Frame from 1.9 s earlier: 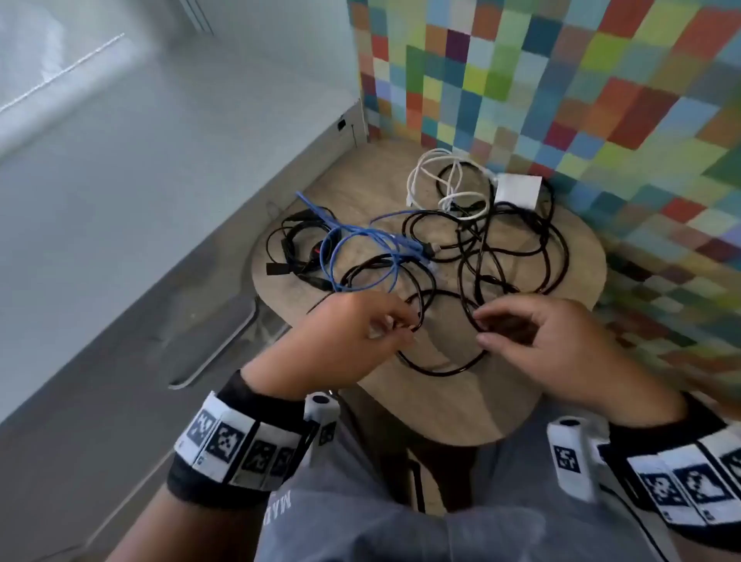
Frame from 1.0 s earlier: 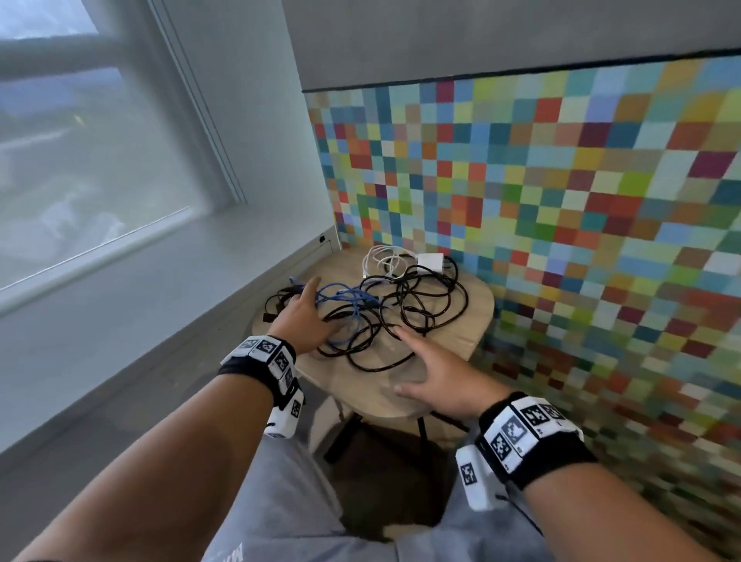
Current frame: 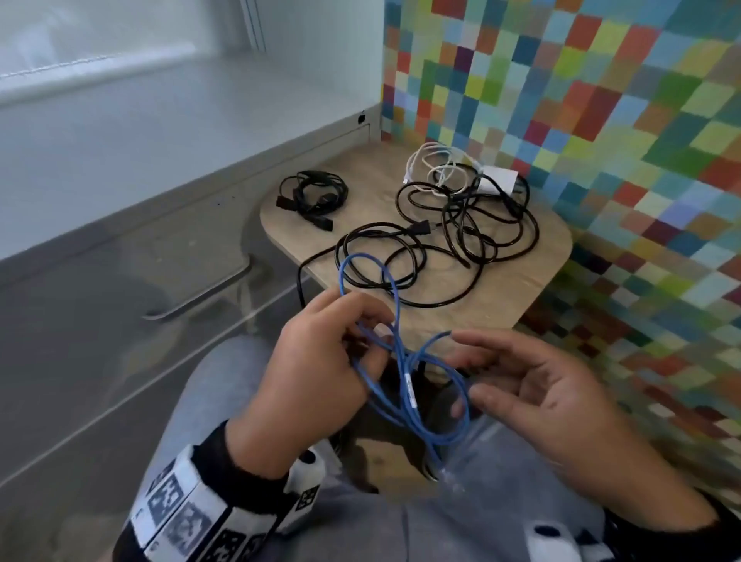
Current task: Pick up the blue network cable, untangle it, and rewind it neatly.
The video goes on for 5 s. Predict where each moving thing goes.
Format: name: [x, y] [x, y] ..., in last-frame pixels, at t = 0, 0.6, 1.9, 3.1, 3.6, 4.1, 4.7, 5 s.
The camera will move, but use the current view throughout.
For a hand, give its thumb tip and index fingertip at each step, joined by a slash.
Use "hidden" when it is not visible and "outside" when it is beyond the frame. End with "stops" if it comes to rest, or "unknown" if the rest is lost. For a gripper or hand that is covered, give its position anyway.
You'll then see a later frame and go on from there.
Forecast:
blue network cable: [405, 371] [488, 302] [473, 314] [477, 318] [478, 323] [495, 345] [478, 324] [484, 318]
left hand: [382, 346]/[391, 326] [449, 275]/[461, 224] [464, 282]/[478, 279] [486, 316]/[477, 302] [480, 288]/[472, 292] [510, 309]/[476, 325] [442, 274]/[452, 249] [440, 261]/[447, 231]
right hand: [470, 390]/[456, 342] [492, 380]/[516, 299] [491, 376]/[485, 292] [503, 380]/[497, 326] [534, 331]/[517, 308] [520, 338]/[516, 330] [516, 324]/[523, 321] [524, 324]/[533, 319]

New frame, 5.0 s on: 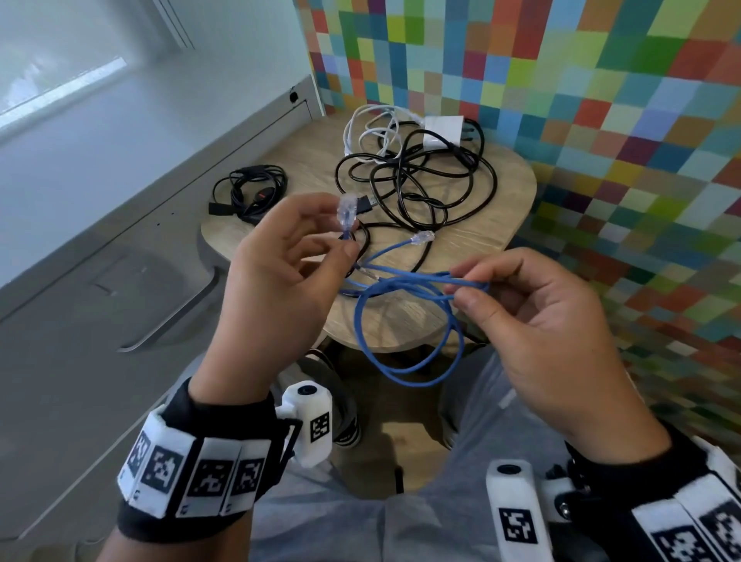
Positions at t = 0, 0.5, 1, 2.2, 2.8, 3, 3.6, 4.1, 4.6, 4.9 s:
blue network cable: [405, 301] [422, 291] [415, 274] [383, 241] [408, 305] [412, 311] [379, 271] [347, 243] [369, 233] [374, 234]
left hand: [352, 244]/[346, 211] [385, 255]/[382, 226] [377, 277]/[376, 214] [336, 260]/[340, 247] [384, 257]/[404, 260] [401, 257]/[417, 261] [324, 218]/[337, 228] [221, 192]/[227, 201] [322, 218]/[320, 209] [313, 213]/[320, 208]
right hand: [458, 298]/[464, 291] [493, 267]/[489, 273] [478, 279]/[474, 256] [509, 266]/[492, 242] [477, 286]/[469, 259] [466, 291]/[458, 234] [471, 285]/[468, 290] [510, 270]/[517, 232] [485, 266]/[470, 238] [504, 260]/[484, 258]

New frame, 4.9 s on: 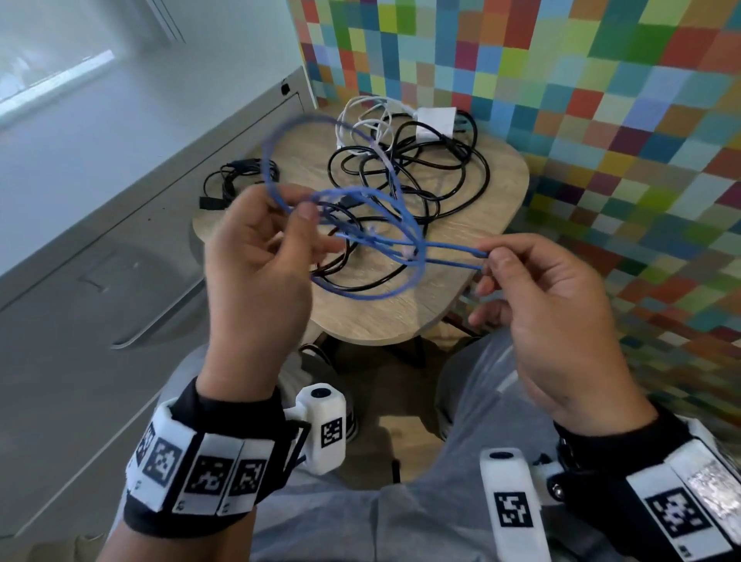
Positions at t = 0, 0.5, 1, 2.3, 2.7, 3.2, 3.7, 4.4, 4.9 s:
blue network cable: [365, 226] [363, 221] [409, 255] [417, 254] [418, 249] [422, 285] [417, 298] [413, 298] [356, 272]
left hand: [303, 205]/[309, 200] [320, 212]/[324, 200] [362, 266]/[393, 214] [364, 262]/[383, 246] [351, 249]/[358, 232] [318, 228]/[343, 231] [359, 255]/[374, 229] [322, 227]/[341, 229] [263, 217]/[279, 199]
right hand: [495, 251]/[475, 249] [492, 251]/[496, 219] [441, 288]/[433, 259] [451, 285]/[455, 275] [454, 285]/[458, 275] [477, 270]/[458, 258] [460, 275]/[444, 267] [458, 277]/[443, 273] [469, 274]/[463, 236]

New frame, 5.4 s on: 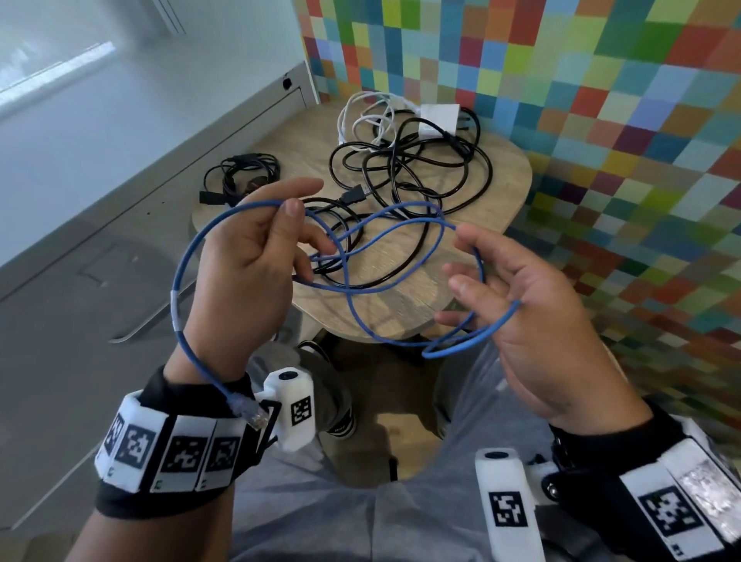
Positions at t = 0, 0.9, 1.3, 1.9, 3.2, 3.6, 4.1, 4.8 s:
blue network cable: [353, 267] [370, 261] [377, 246] [382, 235] [419, 220] [433, 218] [426, 221] [371, 224]
left hand: [287, 197]/[315, 189] [285, 194]/[321, 191] [342, 255]/[351, 170] [340, 225]/[355, 202] [347, 241]/[340, 198] [251, 181]/[362, 195] [408, 260]/[405, 244] [326, 203]/[342, 202]
right hand: [451, 281]/[458, 230] [471, 273]/[486, 250] [444, 293]/[448, 286] [486, 282]/[462, 224] [468, 263]/[449, 264] [471, 269]/[441, 231] [433, 297]/[409, 247] [435, 298]/[415, 242]

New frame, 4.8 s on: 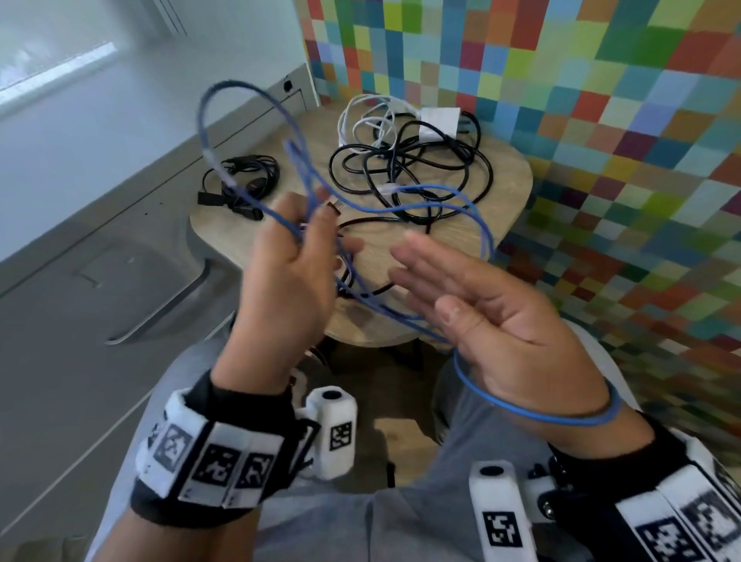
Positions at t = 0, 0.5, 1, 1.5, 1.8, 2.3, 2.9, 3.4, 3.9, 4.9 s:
blue network cable: [370, 226] [328, 214] [323, 230] [277, 210] [273, 204] [275, 211] [288, 237] [315, 239] [313, 244] [319, 242]
left hand: [325, 204]/[341, 204] [249, 167]/[248, 189] [271, 187]/[266, 192] [200, 177]/[191, 187] [222, 186]/[212, 189] [212, 195]/[208, 206] [215, 195]/[204, 204] [239, 201]/[225, 206] [263, 211]/[260, 214] [224, 197]/[265, 197]
right hand: [435, 302]/[415, 245] [443, 289]/[431, 306] [473, 288]/[464, 279] [412, 207]/[399, 212] [373, 172]/[350, 195] [426, 205]/[407, 173] [432, 169]/[429, 129] [480, 166]/[466, 100] [435, 142]/[415, 115] [335, 163]/[321, 140]

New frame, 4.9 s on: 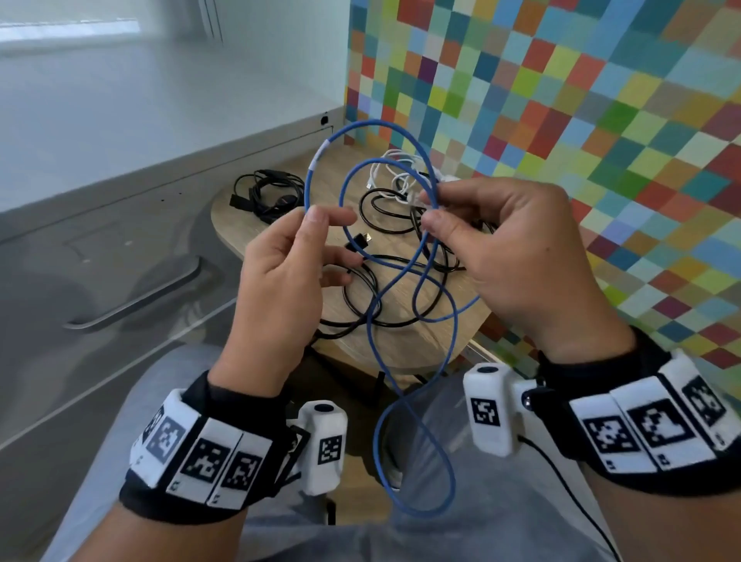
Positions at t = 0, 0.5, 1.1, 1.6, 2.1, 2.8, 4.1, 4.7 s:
blue network cable: [394, 272] [393, 247] [377, 244] [372, 187] [320, 136] [407, 92] [356, 195] [422, 207]
left hand: [317, 215]/[350, 223] [296, 206]/[332, 217] [281, 189]/[318, 191] [335, 134]/[321, 116] [274, 45]/[281, 22] [369, 27]/[370, 17] [198, 5]/[230, 19] [295, 93]/[319, 60]
right hand: [427, 212]/[423, 192] [417, 147]/[392, 153] [378, 142]/[377, 150] [378, 95]/[398, 119] [341, 62]/[365, 88] [438, 28]/[432, 35] [511, 122]/[498, 118] [589, 143]/[496, 197]

